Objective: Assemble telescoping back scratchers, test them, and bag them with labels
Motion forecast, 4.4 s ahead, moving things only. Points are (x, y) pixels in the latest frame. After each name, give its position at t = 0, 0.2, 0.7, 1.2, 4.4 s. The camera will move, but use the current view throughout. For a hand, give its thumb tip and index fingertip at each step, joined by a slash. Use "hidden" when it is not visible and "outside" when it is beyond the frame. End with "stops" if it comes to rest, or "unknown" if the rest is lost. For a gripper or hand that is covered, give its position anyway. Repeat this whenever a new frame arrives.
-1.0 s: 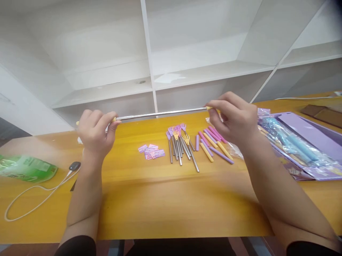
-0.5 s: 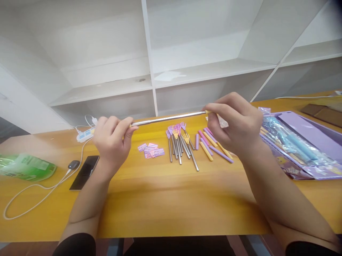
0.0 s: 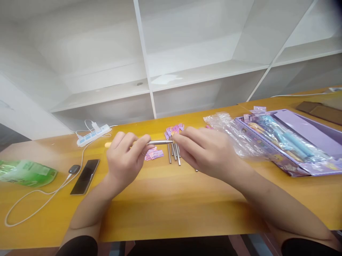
yellow telescoping back scratcher: (156, 143) (156, 142) (153, 141) (153, 131) (181, 100)
left hand: (152, 144)/(149, 142) (151, 144)/(149, 141) (147, 141)/(144, 140) (132, 135)/(129, 132) (92, 123)/(90, 122)
right hand: (181, 141)/(176, 141) (181, 142)/(177, 143) (187, 140)/(180, 141) (204, 126)/(192, 127) unknown

